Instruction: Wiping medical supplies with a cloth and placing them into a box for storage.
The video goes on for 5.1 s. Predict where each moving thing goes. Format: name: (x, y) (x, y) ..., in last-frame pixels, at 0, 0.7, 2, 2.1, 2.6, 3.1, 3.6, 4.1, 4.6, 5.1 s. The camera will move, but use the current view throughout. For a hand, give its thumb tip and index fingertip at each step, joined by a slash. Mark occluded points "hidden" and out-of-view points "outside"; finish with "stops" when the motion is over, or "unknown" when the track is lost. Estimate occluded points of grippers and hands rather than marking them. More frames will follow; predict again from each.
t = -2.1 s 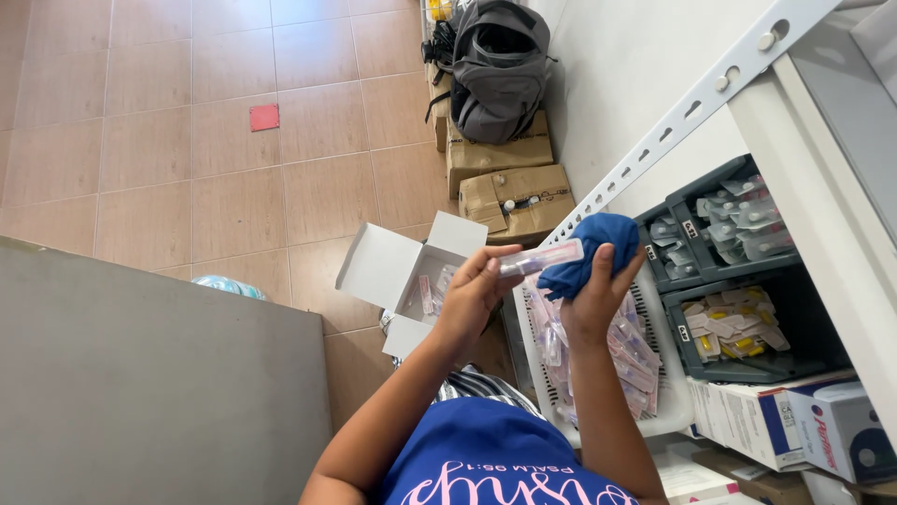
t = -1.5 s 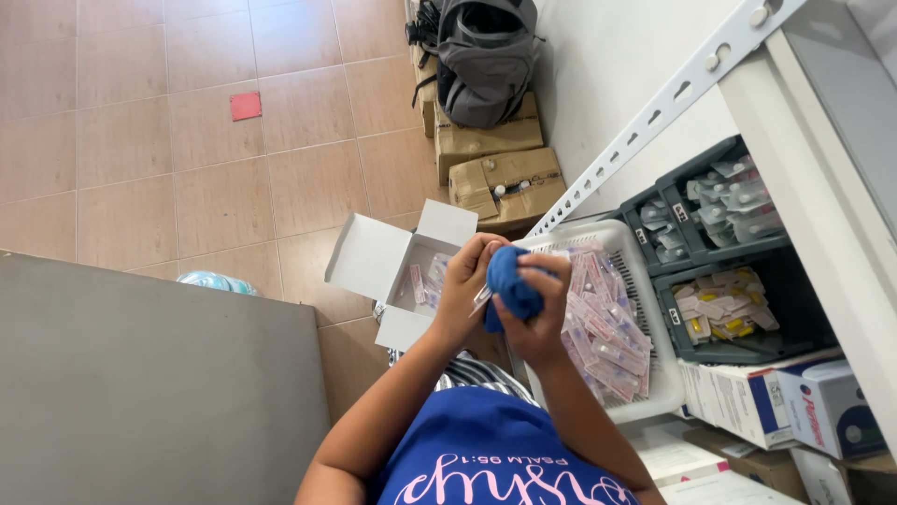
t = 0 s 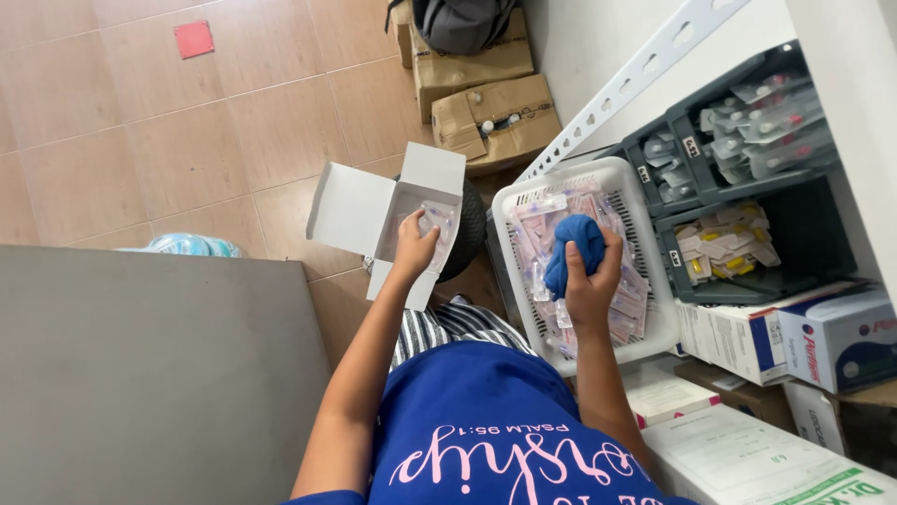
blue cloth: (575, 250) (619, 276) (566, 231) (541, 250) (583, 241) (555, 223) (572, 214) (523, 255) (583, 228) (627, 259)
pink and clear cannula packet: hidden (538, 207) (533, 225) (533, 225) (530, 225) (507, 230) (512, 220) (520, 212) (461, 251) hidden
left hand: (436, 229)/(420, 210) (537, 266)/(557, 235) (539, 234)/(551, 224) (529, 222)/(547, 219) (516, 237)/(521, 202) (506, 245)/(519, 212) (494, 241)/(506, 208) (510, 238)/(507, 236) (458, 256)/(458, 259) (489, 237)/(481, 216)
right hand: (570, 246)/(588, 232) (620, 269)/(636, 260) (562, 224)/(585, 212) (531, 253)/(551, 237) (571, 244)/(601, 223) (539, 222)/(565, 208) (570, 211)/(590, 194) (519, 263)/(559, 231) (583, 223)/(607, 206) (635, 253)/(656, 241)

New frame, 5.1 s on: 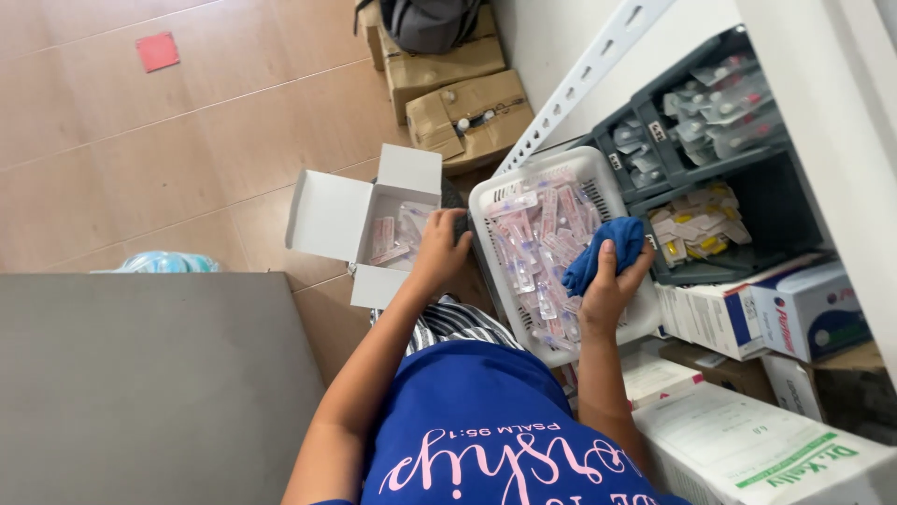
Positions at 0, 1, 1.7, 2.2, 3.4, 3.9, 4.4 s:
blue cloth: (605, 250) (580, 254) (552, 215) (511, 242) (551, 219) (554, 221) (549, 243)
small bunch of cannula packets: hidden (540, 200) (527, 210) (506, 180) (498, 224) (491, 220) (498, 233)
left hand: (467, 234)/(459, 213) (528, 215)/(524, 197) (536, 228)/(542, 216) (511, 199)/(513, 190) (529, 237)/(530, 233) (516, 221)/(520, 216) (522, 241)/(529, 234)
right hand: (612, 243)/(633, 230) (571, 247)/(590, 232) (543, 217)/(563, 193) (512, 239)/(544, 214) (539, 242)/(581, 203) (536, 244)/(581, 214) (551, 239)/(574, 204)

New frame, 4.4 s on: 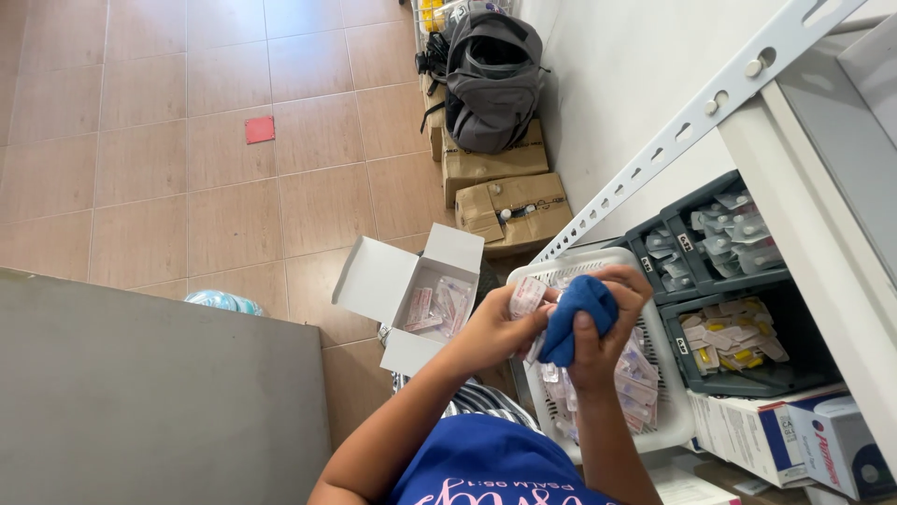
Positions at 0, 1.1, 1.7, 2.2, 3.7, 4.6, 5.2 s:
blue cloth: (577, 314) (567, 310) (567, 278) (498, 332) (520, 285) (580, 284) (609, 317)
small bunch of cannula packets: (531, 299) (439, 279) (458, 264) (481, 246) (532, 250) (538, 304) (454, 275)
left hand: (553, 309)/(559, 304) (443, 267)/(440, 259) (534, 318)/(550, 280) (480, 250)/(472, 207) (540, 286)/(535, 232) (524, 315)/(543, 297) (458, 290)/(452, 271)
right hand: (580, 310)/(604, 282) (575, 302)/(587, 286) (569, 276)/(585, 257) (494, 334)/(511, 314) (499, 321)/(505, 304) (585, 277)/(605, 262) (619, 307)/(635, 291)

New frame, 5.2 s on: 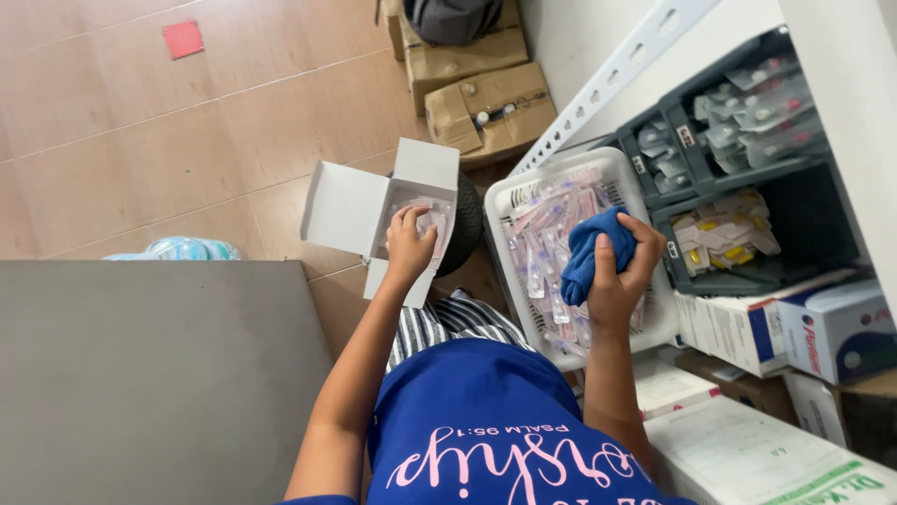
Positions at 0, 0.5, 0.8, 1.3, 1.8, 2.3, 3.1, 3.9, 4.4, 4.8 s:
blue cloth: (594, 250) (631, 279) (625, 286) (622, 281) (612, 254) (580, 235) (508, 247) (502, 245) (502, 237) (511, 245)
bunch of pink cannula packets: hidden hidden hidden (586, 230) (619, 198) (556, 205) (497, 179) (458, 194) (465, 205) (472, 215)
left hand: (434, 231)/(425, 211) (539, 259)/(569, 224) (543, 280)/(595, 248) (574, 242)/(584, 220) (598, 222)/(606, 218) (546, 236)/(552, 199) (491, 212)/(489, 200) (453, 201)/(446, 193) (472, 234)/(469, 222) (484, 235)/(479, 224)
right hand: (605, 238)/(622, 218) (634, 265)/(664, 251) (623, 273)/(652, 258) (623, 269)/(648, 256) (609, 248)/(643, 229) (575, 233)/(605, 210) (493, 261)/(501, 230) (497, 248)/(519, 212) (483, 241)/(512, 203) (500, 238)/(519, 209)

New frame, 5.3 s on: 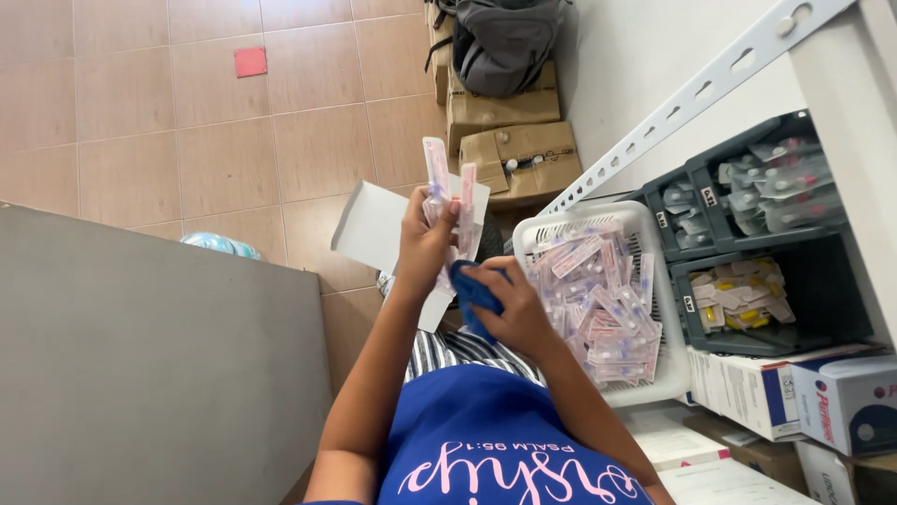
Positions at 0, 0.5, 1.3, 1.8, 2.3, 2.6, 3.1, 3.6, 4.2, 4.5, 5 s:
blue cloth: (476, 293) (539, 270) (482, 274) (487, 269) (563, 250) (555, 257) (570, 253) (538, 269) (490, 283) (513, 250) (496, 281)
bunch of pink cannula packets: (447, 199) (427, 208) (517, 233) (516, 232) (526, 235) (522, 255) (545, 264) (452, 207) (496, 237) (489, 286) (462, 236)
left hand: (455, 203)/(450, 202) (432, 218)/(420, 212) (486, 255)/(490, 229) (491, 258)/(491, 239) (513, 253)/(520, 228) (529, 260)/(526, 245) (545, 276)/(550, 259) (453, 220)/(447, 208) (473, 212)/(512, 206) (465, 208)/(535, 208) (437, 204)/(458, 198)
right hand: (475, 307)/(467, 270) (532, 265)/(543, 239) (475, 282)/(481, 247) (478, 270)/(489, 239) (587, 238)/(593, 209) (552, 264)/(577, 227) (565, 251)/(589, 227) (534, 265)/(545, 238) (496, 278)/(508, 249) (504, 251)/(516, 223) (480, 286)/(494, 259)

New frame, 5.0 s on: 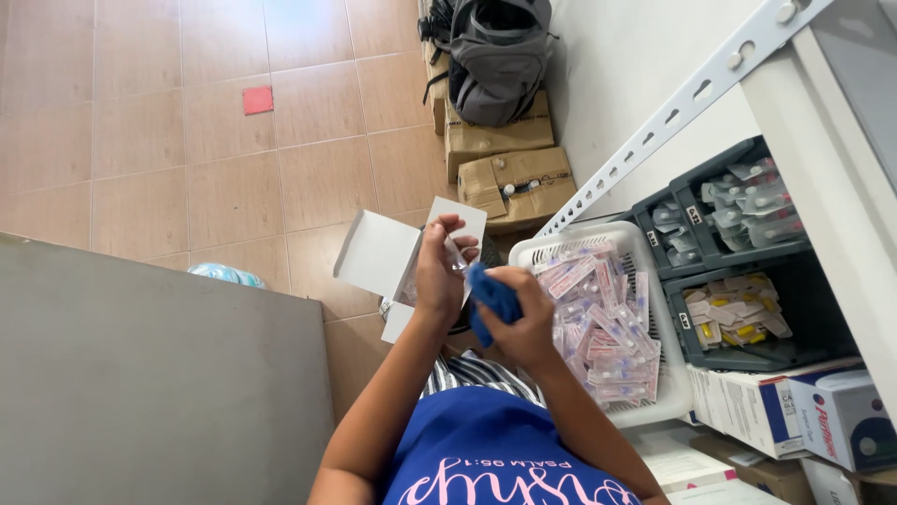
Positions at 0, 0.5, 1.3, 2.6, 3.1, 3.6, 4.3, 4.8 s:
blue cloth: (491, 299) (533, 276) (519, 279) (648, 322) (655, 328) (647, 319) (605, 279) (543, 274)
bunch of pink cannula packets: (457, 255) (507, 240) (513, 251) hidden hidden hidden hidden hidden
bunch of pink cannula packets: hidden hidden hidden hidden hidden (593, 252) (597, 238) (520, 214)
left hand: (431, 225)/(452, 219) (480, 254)/(486, 230) (490, 266)/(498, 247) (574, 288)/(583, 257) (586, 281)/(576, 229) (578, 261)/(575, 231) (592, 269)/(607, 258) (533, 247)/(550, 223)
right hand: (476, 304)/(488, 277) (534, 266)/(560, 248) (518, 278)/(529, 257) (660, 309)/(678, 299) (668, 314)/(681, 304) (659, 304)/(670, 294) (603, 279)/(627, 258) (536, 275)/(555, 250)

